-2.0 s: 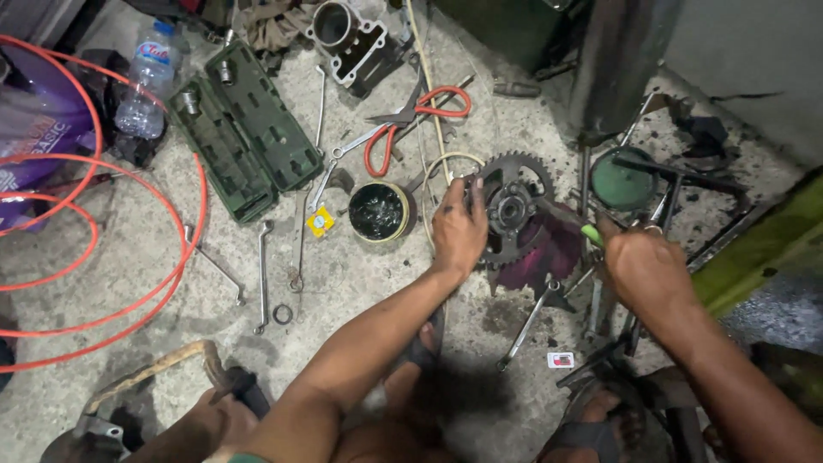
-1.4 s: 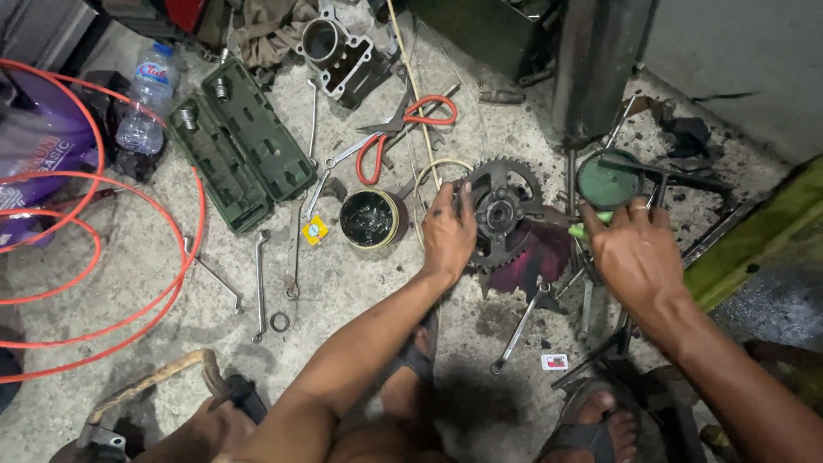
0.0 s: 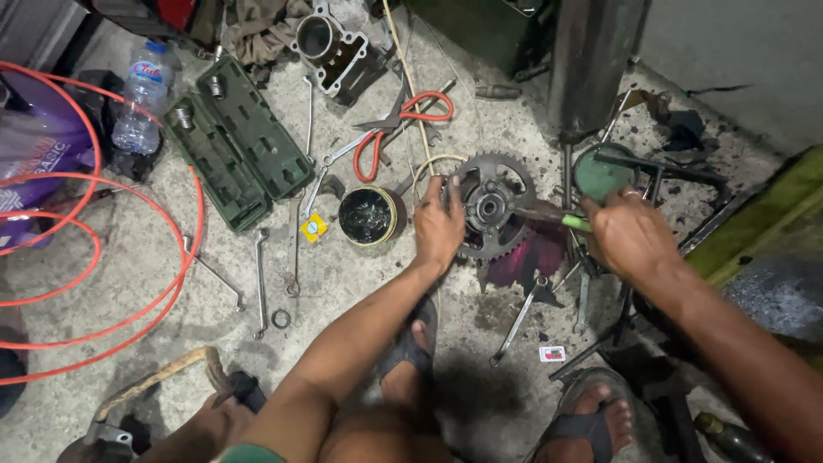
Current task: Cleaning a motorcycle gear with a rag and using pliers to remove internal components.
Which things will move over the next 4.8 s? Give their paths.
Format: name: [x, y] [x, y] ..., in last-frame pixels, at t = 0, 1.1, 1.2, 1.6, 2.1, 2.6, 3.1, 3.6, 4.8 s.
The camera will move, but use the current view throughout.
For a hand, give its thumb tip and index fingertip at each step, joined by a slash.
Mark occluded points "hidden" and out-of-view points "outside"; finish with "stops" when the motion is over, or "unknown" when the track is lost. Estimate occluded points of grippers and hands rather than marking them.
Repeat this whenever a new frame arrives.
green-handled pliers: [568, 220] [565, 235] [567, 239] [575, 230] [575, 221] [567, 211] stops
left hand: [456, 184]/[455, 190] [454, 179]/[446, 174] [454, 178]/[445, 177] [448, 177]/[445, 178] [458, 174]/[451, 172] stops
right hand: [614, 228]/[606, 206] [596, 258]/[602, 256] [599, 261]/[600, 261] [603, 255]/[590, 225] [615, 233]/[591, 200] [587, 208]/[609, 248] [593, 216]/[605, 245] [605, 220]/[615, 228] [596, 229]/[610, 217]

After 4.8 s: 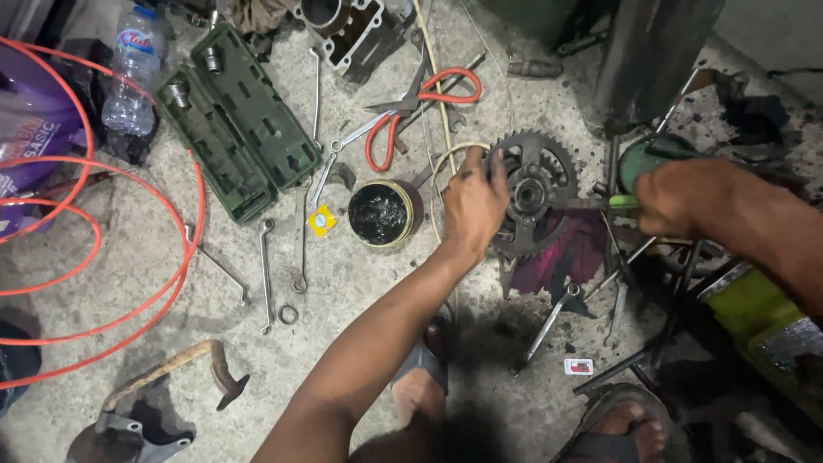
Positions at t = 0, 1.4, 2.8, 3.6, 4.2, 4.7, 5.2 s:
green-handled pliers: [613, 203] [648, 226] [621, 198] [626, 191] [618, 221] stops
right hand: [647, 224]/[665, 212] [677, 260]/[692, 246] [676, 188]/[661, 176] [664, 204]/[669, 198] [644, 246]/[664, 232] [638, 250]/[656, 249] [634, 242]/[654, 249]

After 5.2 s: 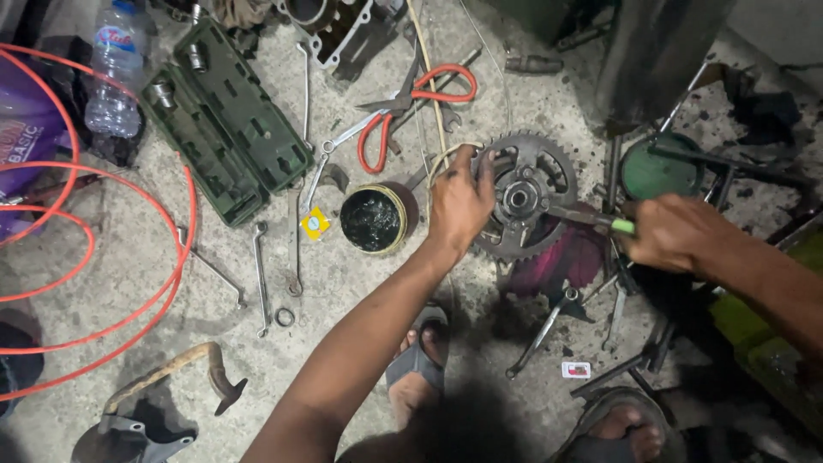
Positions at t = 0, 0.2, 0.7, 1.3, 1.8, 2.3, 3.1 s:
green-handled pliers: [616, 224] [625, 224] [596, 318] stops
black T-handle socket wrench: [727, 190] [727, 190] [727, 190] [728, 270] [729, 261] [662, 280] [657, 274]
left hand: [487, 161]/[475, 154] [489, 161]/[475, 150] [498, 153]/[489, 154] [503, 155]/[489, 141] [501, 142]/[493, 138] [511, 142]/[506, 141] [515, 143]/[507, 141]
right hand: [636, 243]/[656, 250] [633, 235]/[629, 223] [651, 312]/[679, 283] [699, 285]/[674, 275] [705, 391]/[716, 343] [665, 385]/[679, 336] [646, 369]/[659, 332]

